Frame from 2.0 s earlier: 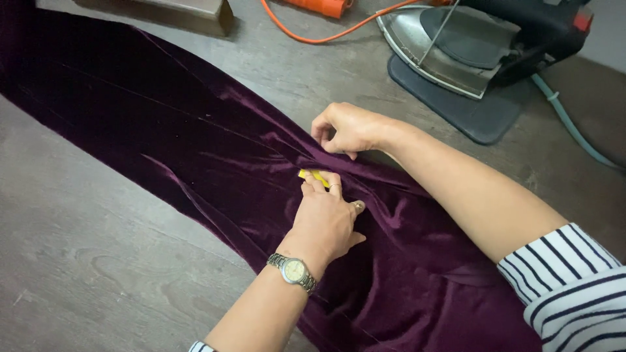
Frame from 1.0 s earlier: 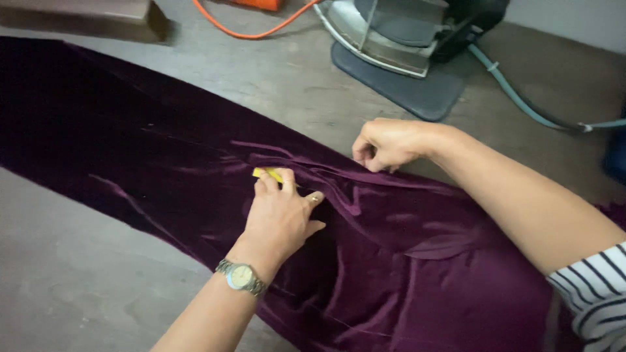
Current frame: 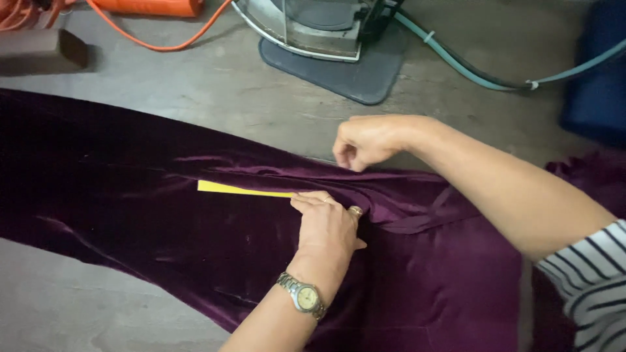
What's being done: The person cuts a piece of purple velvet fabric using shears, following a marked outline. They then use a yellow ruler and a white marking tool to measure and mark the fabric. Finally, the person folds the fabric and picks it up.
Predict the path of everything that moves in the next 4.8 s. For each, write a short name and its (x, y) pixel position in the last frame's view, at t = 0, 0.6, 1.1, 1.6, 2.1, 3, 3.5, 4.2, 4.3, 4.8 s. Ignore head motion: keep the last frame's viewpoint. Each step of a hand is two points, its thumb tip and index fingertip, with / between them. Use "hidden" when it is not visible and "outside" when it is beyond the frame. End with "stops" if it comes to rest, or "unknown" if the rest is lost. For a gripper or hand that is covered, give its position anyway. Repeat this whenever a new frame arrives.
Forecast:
purple velvet fabric panel: (171, 200) (171, 200) (171, 200) (171, 200) (171, 200) (181, 198) (224, 209) (188, 196) stops
white tailor's chalk: (349, 166) (405, 170) (392, 171) (467, 179) (506, 181) (447, 168) (492, 170) (450, 163) (458, 159) (495, 153)
left hand: (366, 236)/(343, 209) (405, 252)/(388, 213) (440, 252)/(430, 215) (464, 244)/(448, 212) (469, 262)/(462, 214) (323, 211)/(317, 167) (214, 171)/(226, 147) (137, 122)/(132, 112) (135, 117)/(130, 109) (176, 138)/(165, 127)
right hand: (358, 169)/(348, 171) (409, 172)/(402, 172) (399, 172)/(393, 174) (472, 181)/(465, 180) (516, 185)/(512, 189) (450, 173)/(449, 173) (495, 173)/(497, 173) (456, 166)/(456, 164) (461, 161)/(462, 159) (496, 153)/(502, 155)

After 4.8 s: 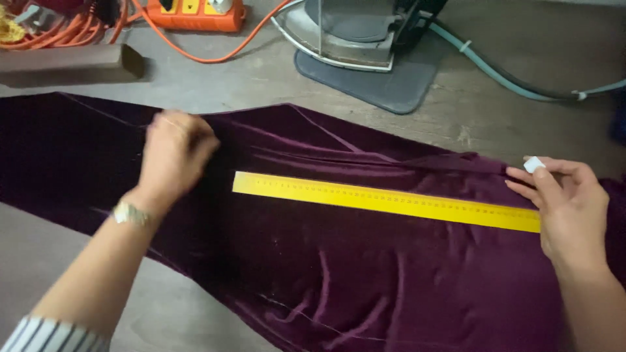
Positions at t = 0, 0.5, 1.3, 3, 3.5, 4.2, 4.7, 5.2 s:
purple velvet fabric panel: (223, 200) (225, 202) (225, 202) (193, 162) (141, 164) (149, 171) (136, 170) (69, 170)
yellow ruler: (386, 199) (390, 199) (264, 253) (236, 186) (171, 187) (151, 174) (150, 173) (135, 172)
white tailor's chalk: (533, 165) (534, 207) (393, 246) (298, 214) (222, 197) (197, 187) (193, 188) (183, 183)
left hand: (214, 142)/(205, 132) (270, 199)/(271, 176) (124, 235)/(111, 238) outside outside outside outside outside
right hand: (534, 165)/(541, 167) (534, 212)/(542, 207) (389, 251)/(396, 246) (284, 233)/(295, 213) (220, 200)/(224, 203) (195, 190)/(200, 190) (191, 190)/(196, 191) (180, 185)/(185, 186)

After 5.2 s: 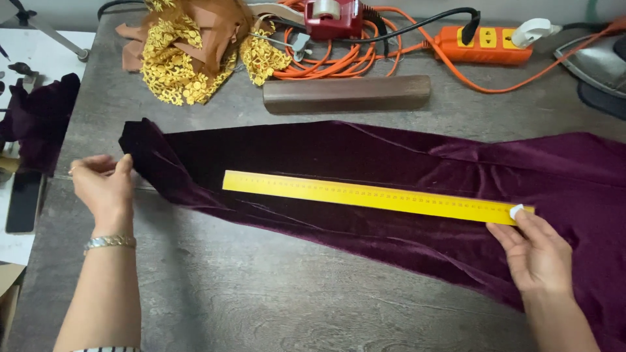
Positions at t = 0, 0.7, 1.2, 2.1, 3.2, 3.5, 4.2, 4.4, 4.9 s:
purple velvet fabric panel: (406, 200) (420, 198) stops
yellow ruler: (377, 198) (352, 196) (354, 196) (349, 195) (363, 196) (358, 195) (353, 193) (358, 191) (366, 192)
white tailor's chalk: (516, 211) (520, 212) (532, 214) (529, 214) (526, 215) (527, 213) (531, 211) (536, 203) (268, 142)
left hand: (126, 157)/(105, 159) (228, 174)/(232, 173) (238, 177)/(229, 178) (227, 175)/(220, 178) (231, 179)/(224, 180) (237, 177)/(226, 178) (288, 222)/(291, 184) (294, 222)/(295, 182) (302, 229)/(301, 190)
right hand: (516, 214)/(519, 214) (521, 214)/(523, 215) (532, 215)/(534, 216) (528, 215)/(531, 217) (526, 217)/(527, 218) (527, 215)/(530, 217) (532, 212)/(530, 213) (536, 205)/(540, 206) (268, 139)/(272, 139)

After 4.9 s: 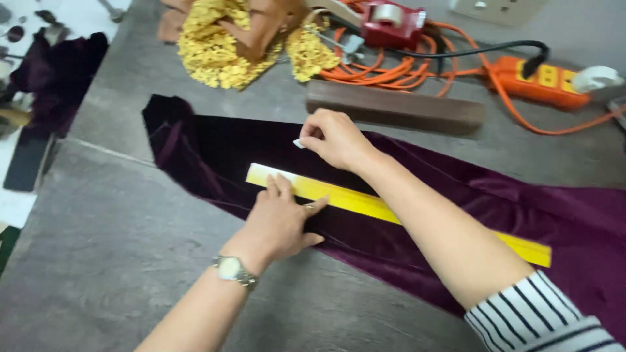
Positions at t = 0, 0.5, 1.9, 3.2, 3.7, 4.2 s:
white tailor's chalk: (299, 143) (280, 132) (250, 152) (325, 169) (383, 186) (411, 191)
left hand: (322, 242)/(325, 200) (321, 238)/(321, 199) (324, 236)/(326, 194) (370, 260)/(381, 209) (367, 254)/(380, 209) (430, 278)/(427, 231)
right hand: (301, 140)/(305, 140) (284, 130)/(289, 130) (256, 152)/(249, 152) (325, 169)/(321, 169) (389, 185)/(383, 191) (415, 191)/(413, 193)

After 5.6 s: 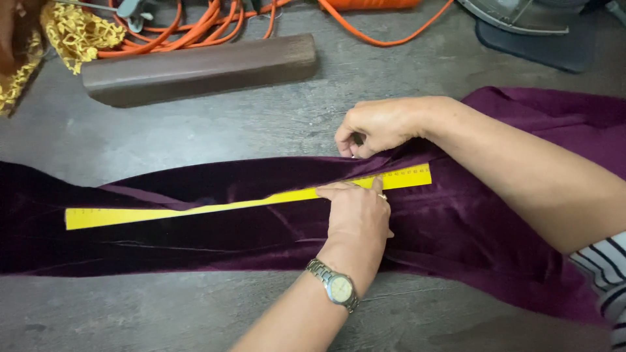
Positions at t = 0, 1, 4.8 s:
purple velvet fabric panel: (313, 215) (313, 215) outside
white tailor's chalk: (353, 155) (429, 146) (429, 97)
left hand: (386, 218)/(374, 181) (387, 222)/(388, 174) outside
right hand: (358, 155)/(354, 160) (437, 145)/(434, 148) outside

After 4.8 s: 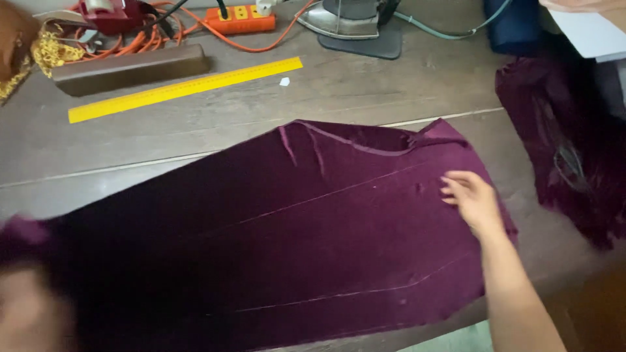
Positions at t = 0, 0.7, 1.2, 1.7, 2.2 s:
purple velvet fabric panel: (245, 249) (355, 237) (322, 241) (371, 234) (331, 240)
left hand: (85, 251)/(66, 225) (307, 288)/(305, 273) (215, 289)/(196, 294) (320, 250)/(301, 237) (305, 268)/(305, 269)
right hand: (452, 183)/(452, 176) (455, 139)/(455, 139) (467, 190)/(467, 185) (429, 226)/(426, 226) (384, 209)/(384, 207)

